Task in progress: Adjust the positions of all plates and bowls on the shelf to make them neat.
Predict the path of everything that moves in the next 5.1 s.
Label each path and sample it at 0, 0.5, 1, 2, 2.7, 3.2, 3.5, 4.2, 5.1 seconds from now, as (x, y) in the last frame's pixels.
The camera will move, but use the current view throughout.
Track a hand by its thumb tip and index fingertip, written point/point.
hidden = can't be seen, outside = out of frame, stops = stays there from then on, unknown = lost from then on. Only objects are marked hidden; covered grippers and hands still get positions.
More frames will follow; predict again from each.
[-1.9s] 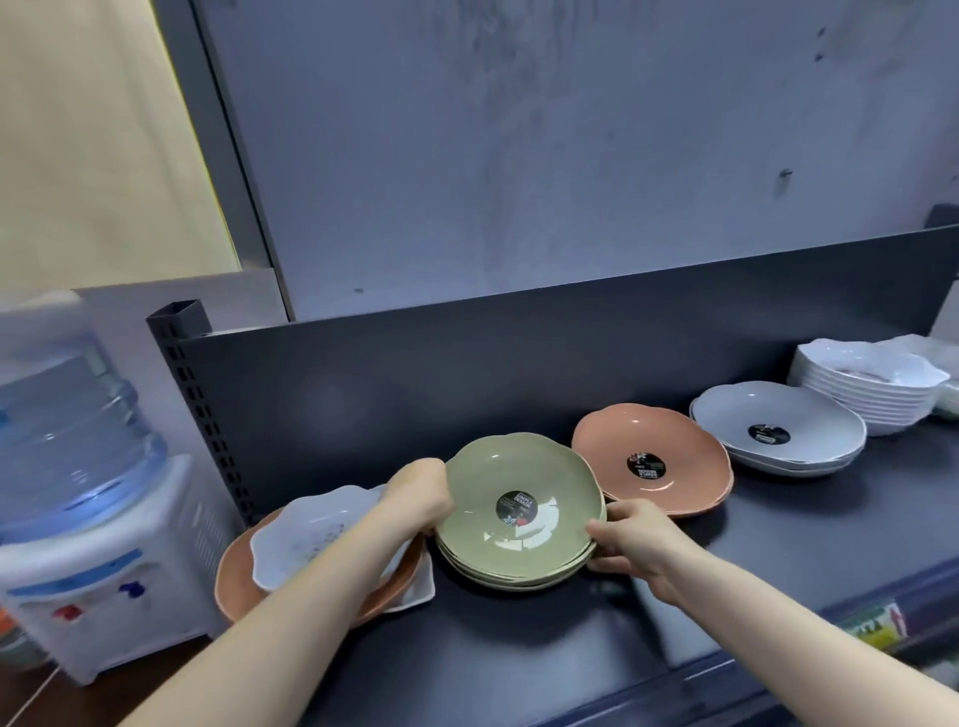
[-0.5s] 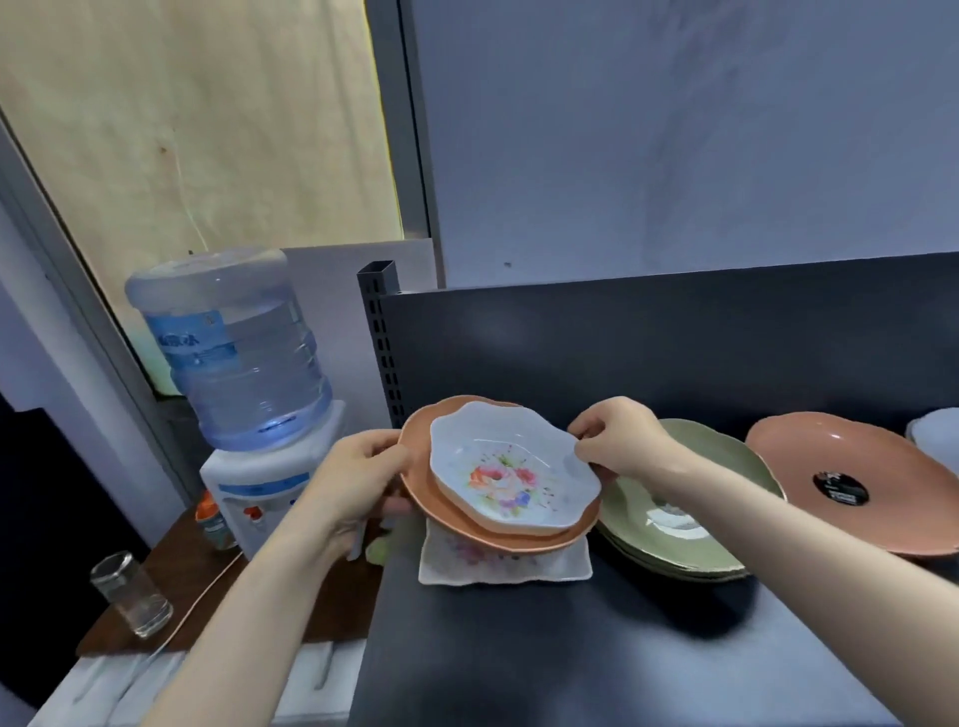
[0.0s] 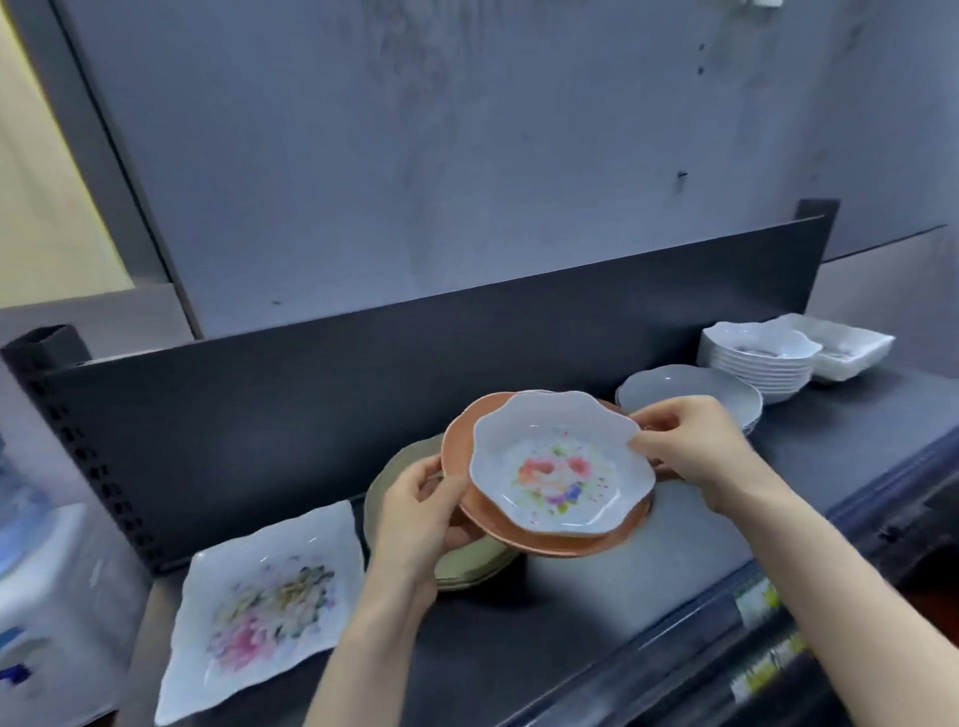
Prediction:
orange scalloped plate: (545, 480) (600, 440) (607, 439) (586, 441) stops
white scalloped floral bowl: (559, 465) (761, 391) (835, 429) (769, 333) stops
left hand: (475, 475)/(475, 458) (591, 458)/(571, 446) (676, 461)/(621, 436) (725, 335)/(722, 346) (724, 333)/(710, 331) (763, 324)/(739, 324) (752, 439)/(710, 434) outside (177, 658)/(169, 623)
right hand: (639, 450)/(616, 441) (829, 403)/(820, 383) (887, 428)/(881, 413) (792, 320)/(782, 322) (769, 315)/(766, 320) (772, 321)/(751, 307) (758, 379)/(727, 362) (596, 536)/(554, 531) (477, 444)/(463, 452)

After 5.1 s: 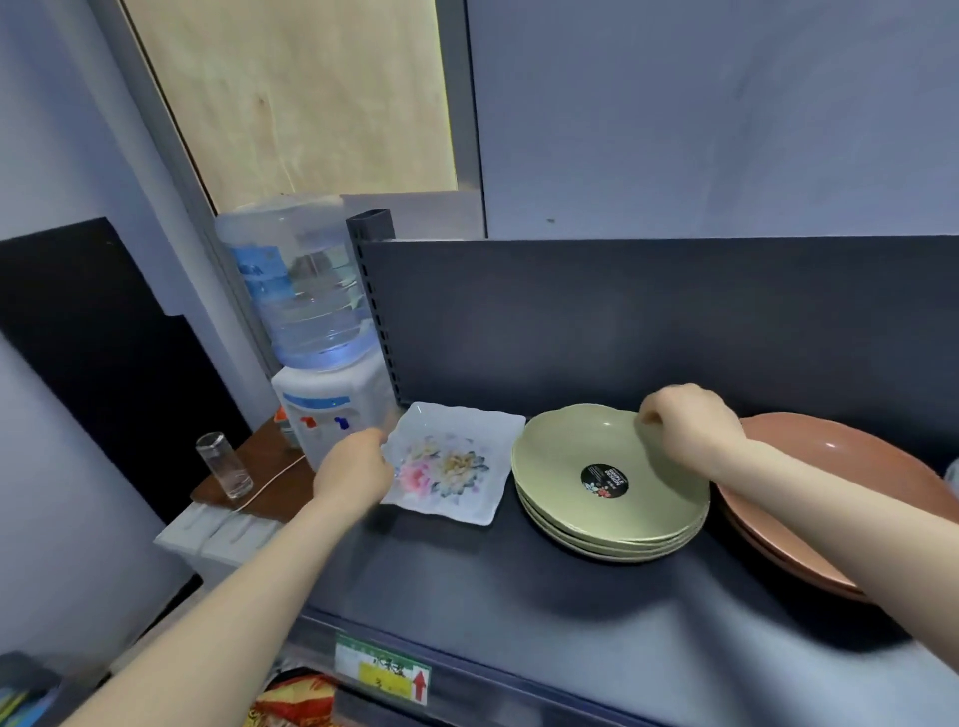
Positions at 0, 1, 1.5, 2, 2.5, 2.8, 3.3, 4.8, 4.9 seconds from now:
white square floral dish: (447, 463) (565, 422) outside hidden outside outside outside outside outside
left hand: (373, 460)/(380, 437) (467, 422)/(472, 436) (911, 590)/(918, 580) outside outside outside outside outside outside
right hand: (669, 426)/(651, 427) (643, 520)/(620, 507) outside unknown

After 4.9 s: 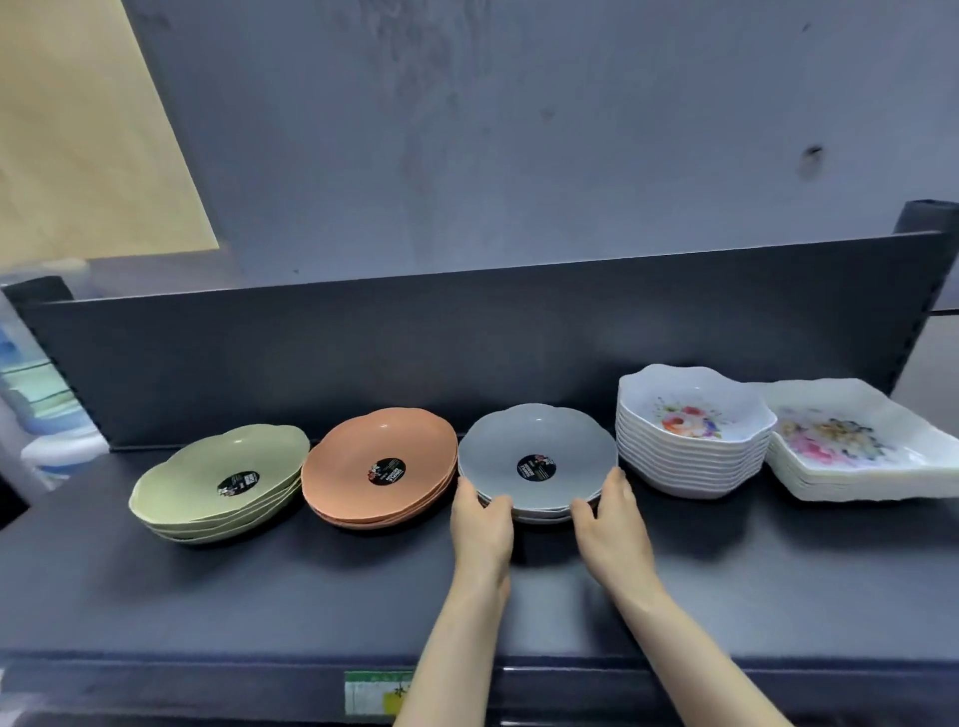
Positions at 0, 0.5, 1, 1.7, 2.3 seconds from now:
stack of green plates: (222, 481) (222, 481) (222, 481) (222, 481) (245, 469)
left hand: (507, 510)/(499, 461) (509, 504)/(509, 470) (346, 539)/(309, 520) (183, 473)/(159, 431) (164, 499)/(190, 488)
right hand: (581, 502)/(604, 464) (589, 504)/(597, 459) (420, 557)/(441, 496) (317, 515)/(342, 454) (215, 537)/(241, 467)

